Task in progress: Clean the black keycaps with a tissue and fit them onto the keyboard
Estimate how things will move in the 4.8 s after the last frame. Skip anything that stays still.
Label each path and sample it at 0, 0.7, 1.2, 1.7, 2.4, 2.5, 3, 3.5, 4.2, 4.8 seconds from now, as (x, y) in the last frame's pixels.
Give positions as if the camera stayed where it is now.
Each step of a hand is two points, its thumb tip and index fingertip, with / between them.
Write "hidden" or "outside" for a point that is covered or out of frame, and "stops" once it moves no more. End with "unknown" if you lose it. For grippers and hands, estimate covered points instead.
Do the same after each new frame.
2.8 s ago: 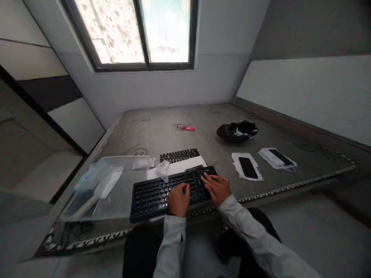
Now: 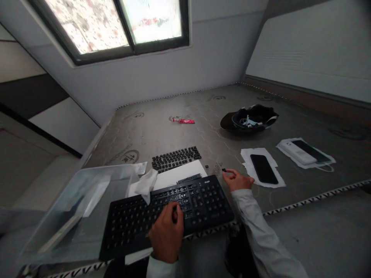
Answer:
white tissue: (146, 184) (146, 184) (145, 187) (152, 223) (151, 240) (154, 241) (158, 236) (157, 243) (167, 253) (167, 258)
black keycap: (224, 170) (152, 206) (133, 207) (133, 220) (142, 242) (143, 242) (144, 239) (145, 237) (154, 239) (158, 241)
left hand: (178, 209)/(179, 207) (142, 217)/(149, 206) (124, 218)/(129, 208) (123, 240)/(125, 223) (134, 259)/(131, 250) (134, 257)/(131, 247) (133, 253)/(139, 245) (135, 257)/(132, 248) (141, 263)/(141, 250) (142, 268)/(144, 253)
right hand: (223, 171)/(226, 172) (152, 216)/(154, 207) (144, 199)/(146, 199) (130, 233)/(138, 218) (124, 260)/(137, 245) (125, 265)/(140, 245) (134, 248)/(146, 240) (134, 261)/(140, 249) (145, 249)/(154, 250) (151, 250)/(159, 249)

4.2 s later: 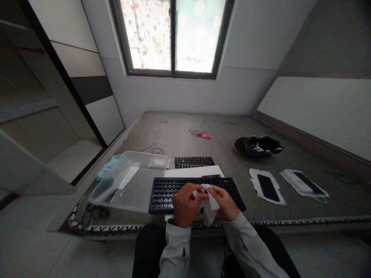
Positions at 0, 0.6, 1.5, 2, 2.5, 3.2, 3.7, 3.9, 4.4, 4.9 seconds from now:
white tissue: (210, 205) (211, 206) (213, 207) (212, 207) (215, 205) (214, 203) (214, 202) (214, 203) (215, 197) (217, 197)
black keycap: (206, 192) (209, 192) (210, 192) (210, 192) hidden hidden (213, 192) stops
left hand: (207, 194)/(204, 190) (210, 194)/(209, 189) (212, 194)/(209, 191) (211, 195)/(211, 189) (210, 195)/(211, 192) (210, 197)/(213, 191) (209, 197)/(213, 190) (209, 197)/(213, 190) (212, 194)/(216, 188) (213, 194)/(216, 189)
right hand: (208, 189)/(207, 196) (212, 189)/(210, 196) (212, 191)/(212, 197) (213, 190)/(213, 197) (213, 191)/(218, 197) (215, 189)/(213, 191) (214, 189)/(209, 195) (214, 190)/(215, 197) (216, 187)/(212, 189) (219, 187)/(213, 188)

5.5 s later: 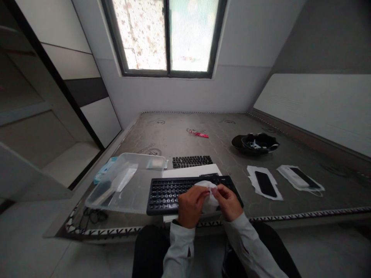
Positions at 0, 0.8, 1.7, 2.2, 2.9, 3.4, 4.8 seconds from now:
white tissue: (209, 195) (209, 197) (214, 199) (213, 199) (212, 198) (213, 198) (184, 172)
black keycap: hidden hidden (212, 193) (211, 191) (211, 191) hidden (180, 179)
left hand: (207, 193)/(210, 193) (206, 197)/(211, 193) (212, 198)/(214, 191) (210, 195)/(214, 187) (210, 194)/(212, 190) (209, 194)/(214, 191) (181, 181)/(180, 177)
right hand: (212, 189)/(212, 194) (211, 194)/(211, 192) (214, 193)/(213, 193) (215, 192)/(213, 192) (215, 193)/(212, 191) (216, 191)/(211, 192) (187, 165)/(189, 165)

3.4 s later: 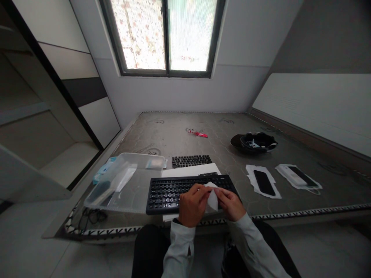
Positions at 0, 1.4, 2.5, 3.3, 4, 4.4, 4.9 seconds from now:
white tissue: (212, 197) (184, 171) (178, 173) stops
black keycap: hidden (179, 178) (208, 190) (215, 184) (212, 183) stops
left hand: (208, 193)/(213, 190) (180, 180)/(180, 176) (210, 192)/(212, 189) (202, 188)/(204, 187) (204, 191)/(207, 191) (204, 191)/(207, 191) (209, 194)/(211, 189)
right hand: (215, 190)/(210, 191) (187, 164)/(189, 164) (212, 200)/(208, 186) (216, 186)/(215, 182) (212, 184)/(211, 182) stops

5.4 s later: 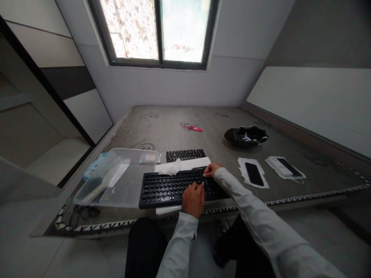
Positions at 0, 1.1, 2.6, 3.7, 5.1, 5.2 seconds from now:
white tissue: (172, 168) (172, 168) (172, 168) (172, 168) (175, 180) (177, 181)
black keycap: hidden hidden (215, 160) (178, 175) hidden hidden
left hand: (203, 190)/(205, 183) (203, 189)/(205, 182) (202, 188)/(205, 181) (176, 179)/(177, 175) (170, 180)/(174, 177) (171, 179)/(175, 176)
right hand: (204, 176)/(205, 174) (224, 168)/(225, 169) (216, 162)/(216, 161) (180, 179)/(179, 176) (173, 177)/(175, 178) (175, 177)/(177, 177)

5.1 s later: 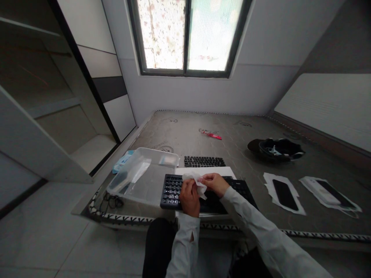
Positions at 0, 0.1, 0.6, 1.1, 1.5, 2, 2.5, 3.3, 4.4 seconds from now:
white tissue: (197, 185) (200, 186) (201, 186) (211, 187) (213, 190) (216, 193) (219, 192) (219, 189) (220, 192)
black keycap: hidden hidden hidden (206, 182) (209, 183) (214, 186) (217, 188) stops
left hand: (194, 184)/(197, 182) (196, 183)/(199, 181) (198, 185)/(201, 183) (204, 185)/(204, 182) (208, 186)/(207, 182) (214, 189)/(211, 191) (217, 190)/(217, 186) (222, 190)/(217, 193) (218, 187)/(216, 188)
right hand: (198, 181)/(198, 183) (199, 182)/(200, 182) (201, 184)/(200, 182) (214, 180)/(208, 180) (214, 184)/(207, 181) (215, 184)/(213, 190) (217, 185)/(217, 191) (220, 185)/(213, 186) (220, 183)/(214, 183)

